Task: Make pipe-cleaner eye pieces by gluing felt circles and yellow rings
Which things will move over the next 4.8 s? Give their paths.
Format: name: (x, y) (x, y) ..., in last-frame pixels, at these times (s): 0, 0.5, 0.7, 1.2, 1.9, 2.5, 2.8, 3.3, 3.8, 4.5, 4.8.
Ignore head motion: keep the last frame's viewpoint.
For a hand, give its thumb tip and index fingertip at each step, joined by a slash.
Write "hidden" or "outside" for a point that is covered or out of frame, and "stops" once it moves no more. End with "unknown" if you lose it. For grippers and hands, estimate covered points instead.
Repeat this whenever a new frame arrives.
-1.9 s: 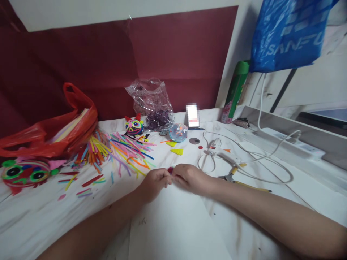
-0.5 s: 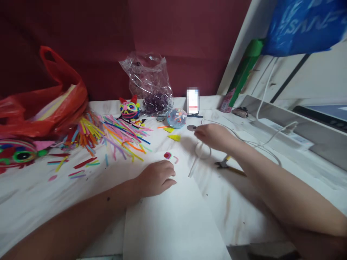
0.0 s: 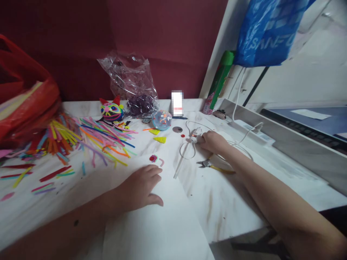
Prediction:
white hot glue gun: (197, 135) (212, 120) (188, 140) (179, 153) (179, 153) (180, 153) (180, 152) (185, 148) (184, 150) (180, 154) (181, 154)
left hand: (163, 204)/(159, 185) (161, 221)/(162, 185) (164, 226)/(165, 188) (163, 228)/(164, 189) (163, 226)/(164, 189) (163, 226)/(163, 189) (163, 227)/(163, 189) (167, 216)/(166, 181) (169, 205)/(168, 174) (168, 197)/(160, 187) (167, 196)/(160, 188)
right hand: (201, 144)/(204, 142) (207, 131)/(206, 131) (189, 148)/(189, 155) (183, 163)/(188, 170) (182, 163)/(188, 171) (182, 162)/(189, 171) (182, 162)/(189, 171) (185, 158)/(189, 165) (185, 161)/(189, 167) (184, 166)/(189, 173) (186, 166)/(192, 172)

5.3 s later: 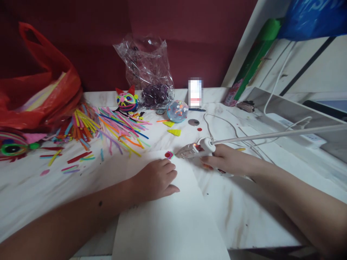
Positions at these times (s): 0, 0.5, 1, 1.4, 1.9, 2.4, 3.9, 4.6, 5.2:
white hot glue gun: (198, 148) (199, 148) (200, 148) (208, 138) (204, 148) (198, 152) (198, 152) (200, 152) (258, 100)
right hand: (203, 161)/(213, 169) (203, 160)/(210, 169) (203, 160)/(215, 170) (207, 151)/(208, 157) (206, 161)/(215, 168) (203, 165)/(210, 173) (203, 166)/(212, 172) (204, 166)/(216, 173) (243, 113)/(241, 111)

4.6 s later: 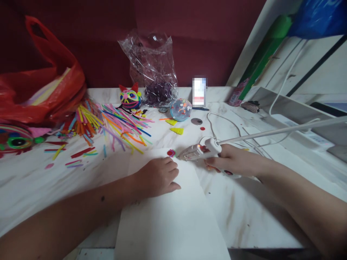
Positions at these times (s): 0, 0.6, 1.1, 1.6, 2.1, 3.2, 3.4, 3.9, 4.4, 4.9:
white hot glue gun: (203, 150) (265, 100) (221, 130) stops
short pink pipe-cleaner piece: hidden hidden hidden (175, 167) hidden hidden hidden (178, 152) stops
left hand: (180, 187)/(173, 178) (179, 183)/(176, 177) (175, 172)/(175, 171) (165, 161)/(168, 166) (170, 165)/(170, 169) (172, 168)/(171, 170) (172, 167)/(171, 170) (172, 167)/(173, 168) (175, 170)/(175, 169) (173, 166)/(172, 168)
right hand: (207, 164)/(219, 173) (249, 112)/(247, 110) (227, 134)/(231, 132) (177, 168)/(179, 171) (186, 154)/(185, 157) (181, 154)/(180, 155) (183, 156)/(179, 154) (186, 151)/(178, 150) (182, 152)/(175, 152) (181, 153)/(177, 153)

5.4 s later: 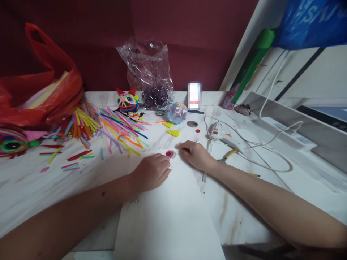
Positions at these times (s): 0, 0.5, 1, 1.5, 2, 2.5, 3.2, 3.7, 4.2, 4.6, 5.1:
left hand: (169, 168)/(167, 172) (169, 169)/(168, 172) (168, 170)/(167, 172) (168, 171)/(168, 173) (169, 171)/(170, 171) (170, 171)/(170, 171) (168, 166)/(168, 169) (168, 165)/(167, 164) (176, 185)/(164, 183) (152, 145)/(152, 148) (114, 148)/(114, 152)
right hand: (185, 151)/(177, 150) (179, 153)/(172, 152) (187, 139)/(188, 143) (183, 154)/(178, 156) (179, 155)/(172, 154) (179, 153)/(174, 152) (179, 152)/(175, 150) unknown

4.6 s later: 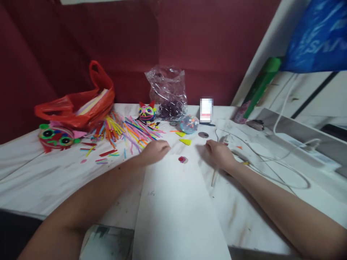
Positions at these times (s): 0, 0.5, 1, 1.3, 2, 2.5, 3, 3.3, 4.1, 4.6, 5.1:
long orange pipe cleaner: hidden hidden hidden hidden (156, 154) (154, 158) (179, 144) (170, 148) (146, 140) (128, 140) (128, 140)
left hand: (169, 148)/(168, 152) (137, 148)/(136, 152) (134, 152)/(135, 155) (148, 146)/(149, 148) (173, 165)/(173, 166) (174, 168)/(172, 171) (150, 139)/(151, 142) (162, 149)/(166, 143) (162, 151)/(160, 153) (169, 162)/(170, 162) (168, 163)/(169, 162)
right hand: (207, 146)/(208, 148) (205, 147)/(207, 148) (204, 152)/(205, 153) (203, 152)/(205, 154) (188, 166)/(188, 168) (184, 173)/(189, 180) (206, 149)/(211, 154) (197, 158)/(195, 163) (183, 182)/(186, 186) (190, 161)/(186, 161) (188, 164)/(182, 161)

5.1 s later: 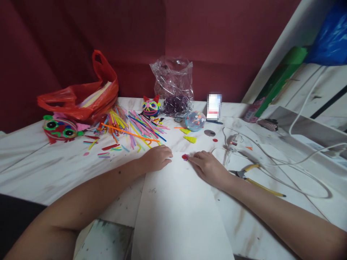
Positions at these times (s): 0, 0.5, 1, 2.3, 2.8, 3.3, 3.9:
long yellow pipe cleaner: hidden hidden (148, 145) (141, 147) (175, 142) (191, 145) (232, 156)
left hand: (171, 160)/(172, 159) (170, 159)/(171, 159) (141, 129)/(143, 130) (147, 149)/(146, 152) (174, 170)/(181, 166) (177, 154)/(187, 157) (177, 151)/(181, 150)
right hand: (192, 162)/(185, 159) (196, 160)/(191, 160) (194, 161)/(196, 165) (194, 164)/(195, 166) (199, 159)/(196, 153) (196, 164)/(191, 157) (202, 152)/(194, 151)

